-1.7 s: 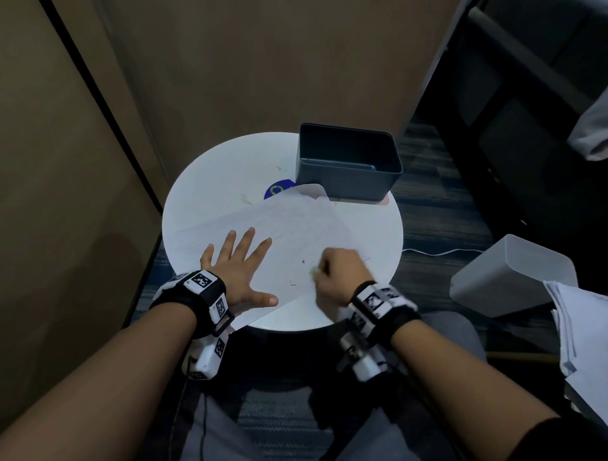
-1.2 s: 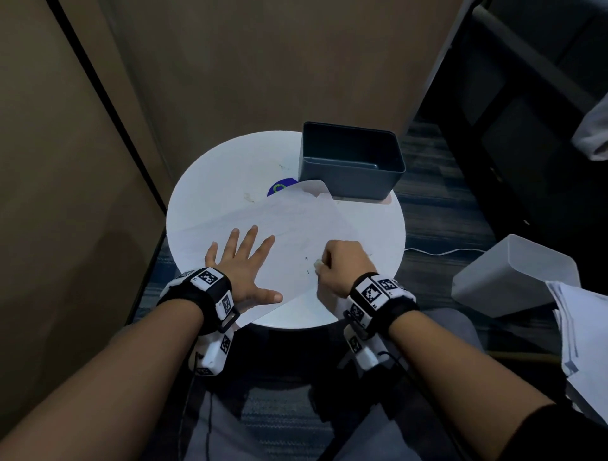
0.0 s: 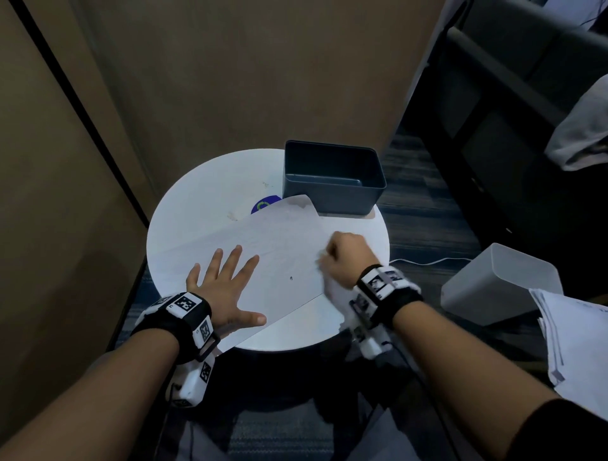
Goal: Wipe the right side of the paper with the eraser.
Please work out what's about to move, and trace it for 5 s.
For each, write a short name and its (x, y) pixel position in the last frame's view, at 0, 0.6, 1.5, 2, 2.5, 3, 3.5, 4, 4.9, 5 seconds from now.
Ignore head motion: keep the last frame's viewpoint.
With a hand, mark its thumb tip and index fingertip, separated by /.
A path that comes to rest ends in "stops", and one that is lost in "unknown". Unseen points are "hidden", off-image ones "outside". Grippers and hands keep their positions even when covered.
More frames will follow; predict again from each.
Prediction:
small white eraser: (322, 256) (321, 259) (342, 253) (333, 248) (327, 249) (340, 244) (335, 243) (313, 255) (340, 250) (319, 251)
right hand: (324, 253)/(332, 255) (323, 257)/(331, 260) (342, 252)/(351, 254) (332, 247)/(342, 249) (326, 247)/(335, 250) (338, 243)/(347, 246) (333, 243)/(342, 245) (313, 256)/(324, 257) (341, 251)/(349, 255) (319, 251)/(328, 254)

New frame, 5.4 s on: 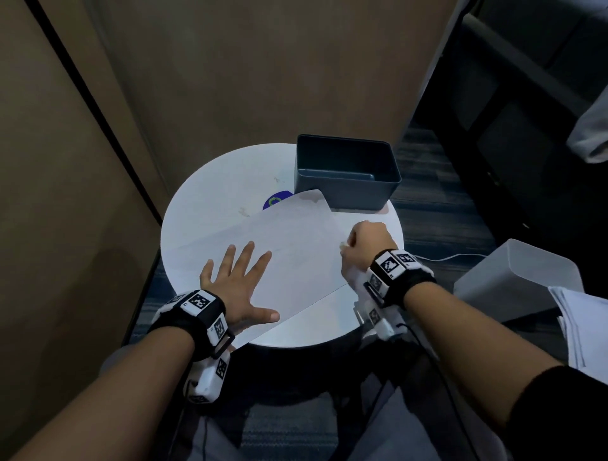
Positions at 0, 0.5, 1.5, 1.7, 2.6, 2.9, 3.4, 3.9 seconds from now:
small white eraser: (344, 246) (322, 248) (345, 233) (288, 257) (296, 248) (324, 235) (312, 237) (325, 230)
right hand: (342, 245)/(353, 248) (320, 246)/(330, 249) (343, 232)/(353, 237) (289, 257)/(298, 260) (300, 250)/(310, 252) (323, 233)/(334, 233) (314, 237)/(322, 238) (328, 229)/(338, 232)

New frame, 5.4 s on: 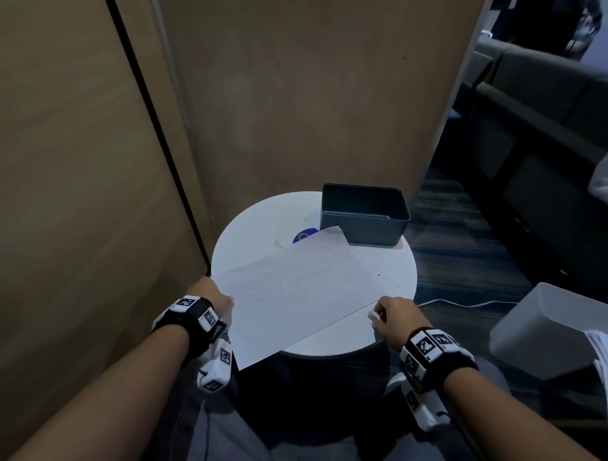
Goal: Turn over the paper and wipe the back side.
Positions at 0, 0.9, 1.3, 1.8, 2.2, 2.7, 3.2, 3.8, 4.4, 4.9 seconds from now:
white paper sheet: (293, 290) (279, 196) (270, 212) (296, 248) (321, 286) (324, 307) (310, 295) (292, 298) (276, 290) (276, 291)
small white eraser: (374, 315) (382, 311) (366, 301) (369, 280) (365, 284) (342, 315) (337, 276) (314, 281) (290, 268) (291, 269)
left hand: (226, 299)/(214, 299) (214, 151)/(221, 150) (211, 154)/(217, 155) (211, 268)/(219, 257) (258, 300)/(256, 282) (277, 293)/(273, 267) (290, 332)/(287, 298) (276, 317)/(266, 291) (273, 307)/(273, 264) (272, 310)/(270, 258)
right hand: (374, 316)/(377, 315) (381, 310)/(387, 314) (363, 302)/(370, 306) (366, 277)/(366, 285) (363, 284)/(367, 288) (343, 315)/(349, 316) (337, 274)/(340, 277) (315, 280)/(315, 281) (295, 263)/(295, 265) (295, 268)/(294, 270)

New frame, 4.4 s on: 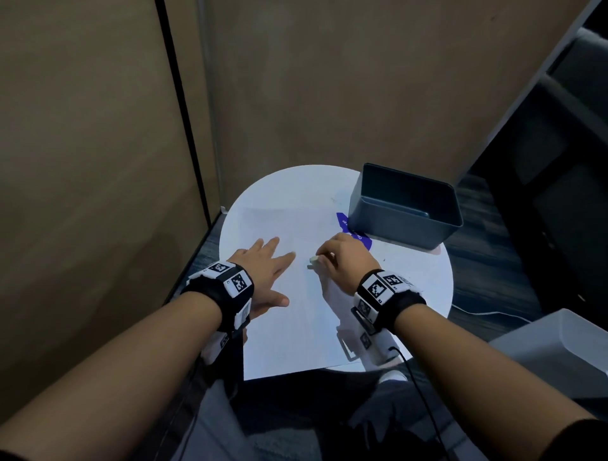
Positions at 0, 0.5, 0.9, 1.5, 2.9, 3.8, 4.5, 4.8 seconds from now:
white paper sheet: (293, 281) (291, 282) (291, 282) (291, 282) (293, 281) (290, 267) stops
small white eraser: (313, 259) (313, 261) (304, 265) (306, 282) (319, 284) (308, 257) (311, 256) (324, 301)
right hand: (321, 256)/(319, 257) (318, 261)/(316, 261) (307, 265)/(308, 267) (311, 278)/(307, 279) (324, 284)/(321, 281) (310, 254)/(306, 253) (315, 255)/(311, 255) (333, 302)/(328, 304)

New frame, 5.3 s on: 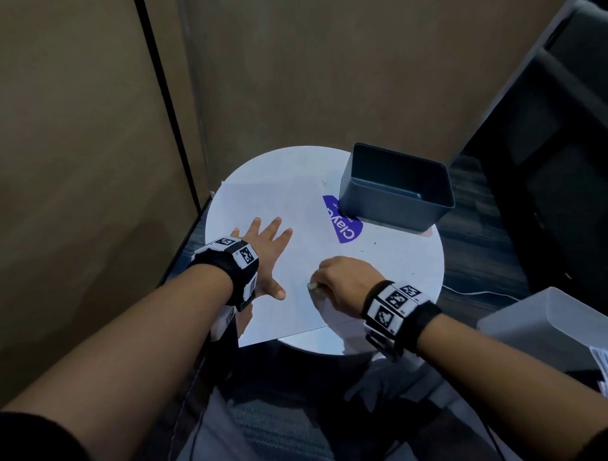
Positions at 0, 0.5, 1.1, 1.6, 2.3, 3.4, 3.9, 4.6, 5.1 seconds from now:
small white eraser: (313, 285) (317, 303) (324, 289) (322, 299) (295, 244) (312, 276) (316, 271) (309, 302) (312, 313)
left hand: (282, 296)/(287, 228) (286, 301)/(287, 229) (287, 283)/(284, 218) (289, 288)/(287, 221) stops
right hand: (317, 285)/(314, 285) (323, 308)/(318, 311) (329, 290)/(325, 291) (330, 300)/(322, 302) (301, 246)/(295, 248) (318, 283)/(314, 282) (321, 275)/(316, 275) (315, 309)/(314, 314) (318, 319)/(313, 324)

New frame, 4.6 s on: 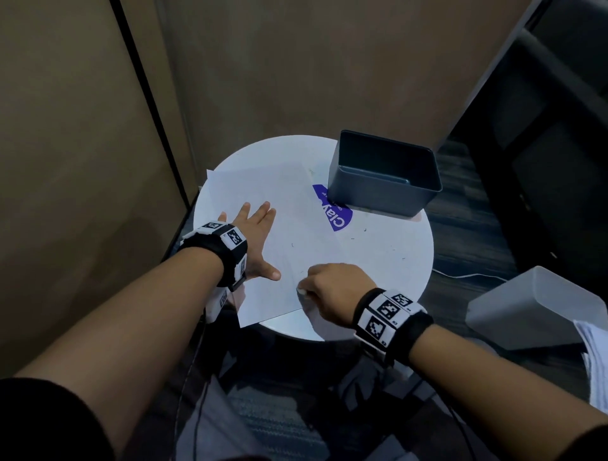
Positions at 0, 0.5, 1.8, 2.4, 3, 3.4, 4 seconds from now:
small white eraser: (302, 291) (305, 301) (329, 259) (317, 283) (335, 244) (331, 287) (332, 261)
left hand: (281, 277)/(272, 210) (282, 278)/(272, 211) (284, 279)/(271, 211) (286, 284)/(272, 216) (288, 287)/(273, 219) stops
right hand: (308, 297)/(307, 302) (312, 306)/(307, 311) (333, 261)/(327, 259) (325, 283)/(317, 285) (336, 246)/(332, 246) (341, 288)/(329, 287) (340, 261)/(331, 262)

